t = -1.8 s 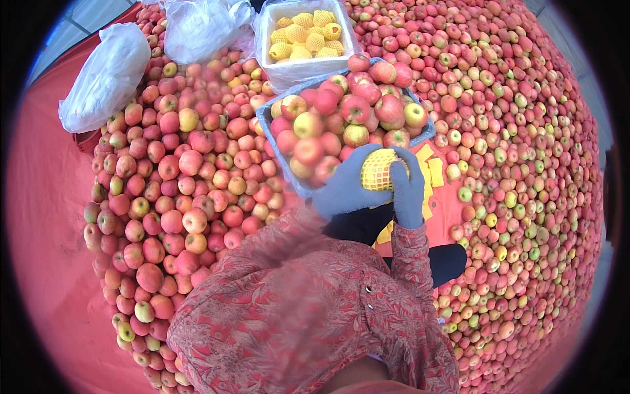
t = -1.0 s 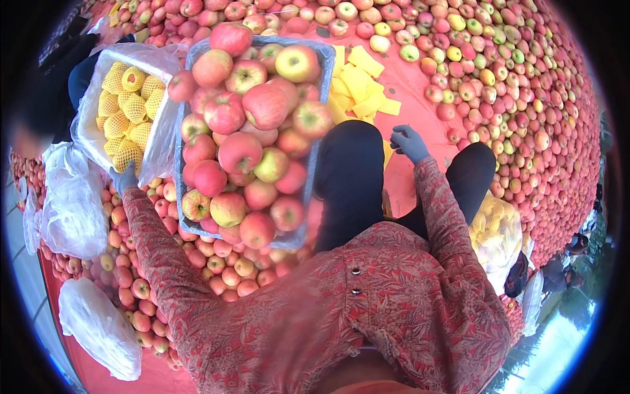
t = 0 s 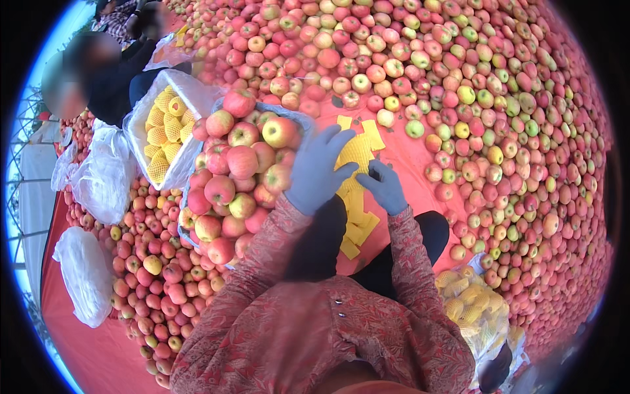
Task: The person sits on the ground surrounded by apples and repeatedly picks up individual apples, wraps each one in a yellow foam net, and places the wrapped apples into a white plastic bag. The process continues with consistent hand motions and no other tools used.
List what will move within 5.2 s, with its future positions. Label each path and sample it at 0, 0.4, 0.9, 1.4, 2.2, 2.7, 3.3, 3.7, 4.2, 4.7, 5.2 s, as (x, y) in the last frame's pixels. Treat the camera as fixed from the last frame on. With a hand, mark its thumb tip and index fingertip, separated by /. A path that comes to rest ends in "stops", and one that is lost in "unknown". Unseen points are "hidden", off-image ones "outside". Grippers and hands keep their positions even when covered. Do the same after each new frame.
red apple: (242, 162) (242, 162) (242, 162) (242, 162) (256, 220) (278, 268) (241, 234) (247, 221) (174, 192) (164, 133) (163, 134)
yellow foam net: (355, 156) (341, 270) (271, 277) (217, 310) (206, 246) (293, 277) (221, 265) (220, 247) (161, 199) (164, 133) (163, 134)
left hand: (349, 167)/(349, 139) (355, 244)/(349, 222) (299, 249)/(309, 239) (258, 293)/(266, 266) (261, 254)/(242, 208) (245, 269)/(268, 244) (240, 254)/(219, 213) (253, 275)/(212, 214) (168, 197)/(168, 172) (167, 138)/(151, 130) (174, 184)/(169, 168)
right hand: (361, 178)/(370, 174) (365, 233)/(370, 225) (327, 235)/(321, 226) (250, 220)/(242, 196) (275, 227)/(276, 196) (304, 262)/(284, 252) (264, 289)/(265, 280) (243, 232)/(248, 193) (162, 226)/(150, 209) (387, 154)/(391, 134) (380, 145)/(390, 143)

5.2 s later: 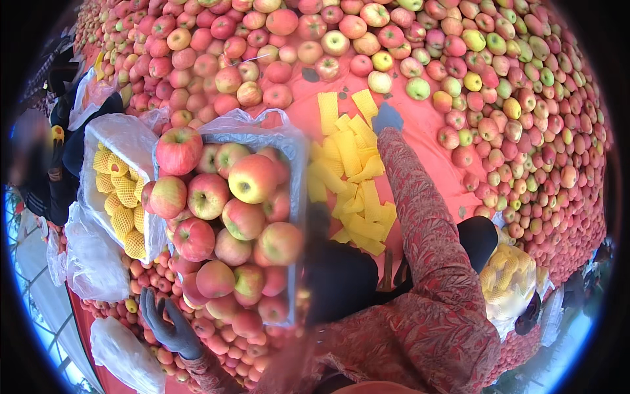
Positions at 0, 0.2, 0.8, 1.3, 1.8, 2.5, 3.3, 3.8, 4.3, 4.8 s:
red apple: (179, 151) (179, 151) (179, 151) (179, 151) (179, 151) (191, 151) (212, 176) (303, 361) (366, 357) (313, 376)
yellow foam net: (366, 105) (370, 106) (383, 298) (337, 339) (306, 369) (159, 167) (127, 165) (248, 379) (400, 344) (322, 368)
left hand: (165, 301)/(149, 290) (246, 296)/(236, 279) (391, 326)/(381, 296) (325, 363)/(337, 346) (299, 385)/(291, 350) (178, 174)/(173, 167) (128, 182)/(133, 157) outside/(283, 371) outside/(360, 358) (337, 380)/(287, 355)
right hand: (373, 114)/(384, 107) (373, 125)/(380, 118) (407, 309)/(414, 300) (356, 333)/(342, 327) (254, 324)/(241, 309) (200, 151)/(169, 133) (232, 203)/(204, 113) (353, 344)/(327, 298) (373, 342)/(367, 322) (347, 384)/(355, 389)

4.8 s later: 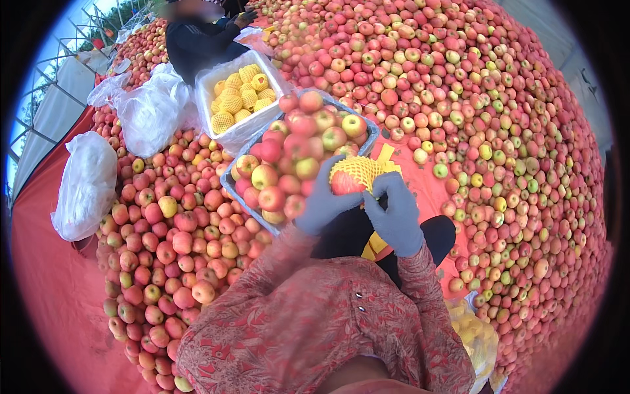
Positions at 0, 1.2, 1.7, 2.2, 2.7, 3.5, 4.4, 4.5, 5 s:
red apple: (351, 178) (256, 111) (261, 91) stops
yellow foam net: (363, 172) (256, 111) (261, 91) stops
yellow foam net: hidden hidden hidden (386, 192) (424, 193) (406, 189) (394, 203) (381, 212) (287, 187)
left hand: (362, 196)/(347, 157) (256, 104)/(255, 100) (255, 97)/(250, 86) (343, 129)/(351, 119) (430, 175)/(432, 161) (405, 171)/(404, 166) (368, 189)/(381, 184) (366, 199)/(384, 189) (272, 186)/(278, 177)
right hand: (371, 194)/(379, 192) (380, 134)/(376, 123) (396, 185)/(402, 186) (385, 185)/(390, 186) (430, 185)/(434, 168) (421, 181)/(420, 172) (402, 177)/(401, 172) (385, 182)/(384, 174) (300, 151)/(304, 128)

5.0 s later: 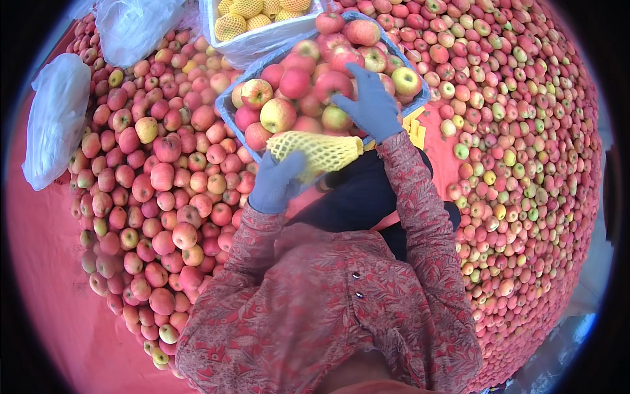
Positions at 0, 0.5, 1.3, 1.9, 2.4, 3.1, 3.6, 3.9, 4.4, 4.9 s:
red apple: (333, 88) (339, 83) (389, 177) (380, 158) (379, 144) (258, 16) (308, 10) (308, 10) hidden hidden
yellow foam net: (315, 153) (309, 76) (414, 177) (376, 152) (378, 142) (258, 16) (308, 10) (308, 10) hidden hidden
yellow foam net: hidden hidden hidden hidden hidden hidden (402, 163) (407, 169) (461, 204) (453, 224)
left hand: (296, 153)/(304, 136) (332, 106)/(323, 97) (363, 172)/(375, 154) (388, 175)/(382, 121) (386, 194)/(370, 115) (270, 23)/(247, 6) (273, 42)/(277, 20) (384, 109)/(399, 93) (470, 200)/(484, 192) (458, 225)/(458, 205)
right hand: (336, 97)/(350, 67) (340, 82)/(339, 71) (385, 196)/(403, 152) (358, 245)/(377, 239) (377, 164)/(407, 124) (436, 156)/(441, 154) (400, 165)/(410, 167) (410, 165)/(414, 165) (458, 196)/(463, 188) (457, 219)/(462, 215)

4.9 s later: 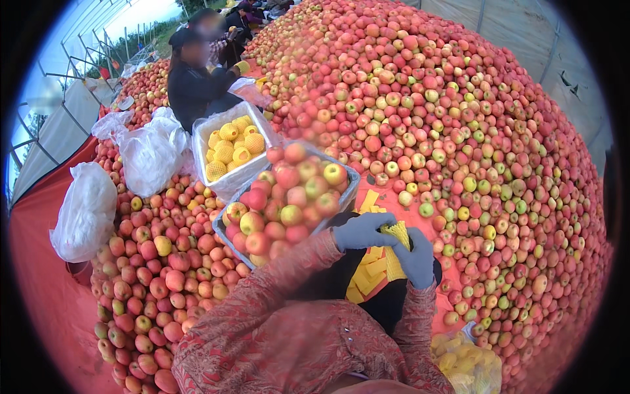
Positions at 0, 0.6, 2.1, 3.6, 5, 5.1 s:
red-green apple: (328, 204) (328, 204) (331, 212) (324, 210) (320, 190) (311, 188)
yellow foam net: (396, 246) (368, 229) (307, 199) (326, 209) (321, 190) (310, 187)
left hand: (395, 242)/(393, 231) (365, 222)/(370, 228) (324, 230)/(320, 200) (335, 223)/(312, 185) (301, 180)/(335, 180) (290, 180)/(321, 177)
right hand: (397, 241)/(402, 236) (390, 223)/(386, 226) (325, 223)/(332, 194) (333, 253)/(341, 241) (346, 222)/(360, 197) (342, 214)/(355, 193)

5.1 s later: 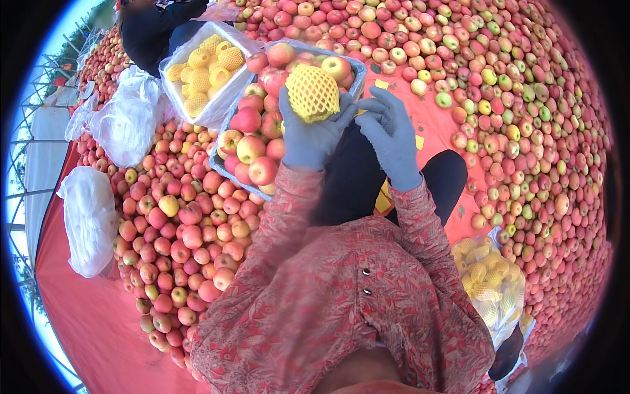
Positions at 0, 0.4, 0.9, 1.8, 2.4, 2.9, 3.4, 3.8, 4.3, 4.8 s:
red-green apple: (312, 93) (254, 98) (198, 68) hidden hidden hidden hidden hidden hidden hidden
yellow foam net: (312, 93) (254, 98) (198, 68) hidden hidden hidden hidden hidden hidden hidden
red apple: (280, 54) (280, 54) (280, 54) (280, 54) (280, 54) (280, 54) (280, 54) (277, 57) (310, 69) (349, 96)
yellow foam net: hidden hidden (405, 122) (406, 130) (421, 161) (350, 143) (335, 142) (289, 129) (281, 68) (328, 70)
left hand: (283, 89)/(323, 77) (245, 94)/(254, 84) (203, 64)/(190, 67) (396, 96)/(404, 81) (415, 148)/(411, 139) (337, 132)/(351, 130) (323, 155)/(340, 131) (281, 137)/(284, 124) (323, 95)/(305, 71) (358, 128)/(343, 79)
right hand: (361, 122)/(373, 92) (295, 132)/(286, 110) (412, 133)/(416, 125) (408, 126)/(414, 125) (434, 143)/(431, 139) (374, 125)/(376, 114) (297, 98)/(295, 95) (277, 64)/(263, 46) (320, 47)/(303, 46) (367, 88)/(349, 80)

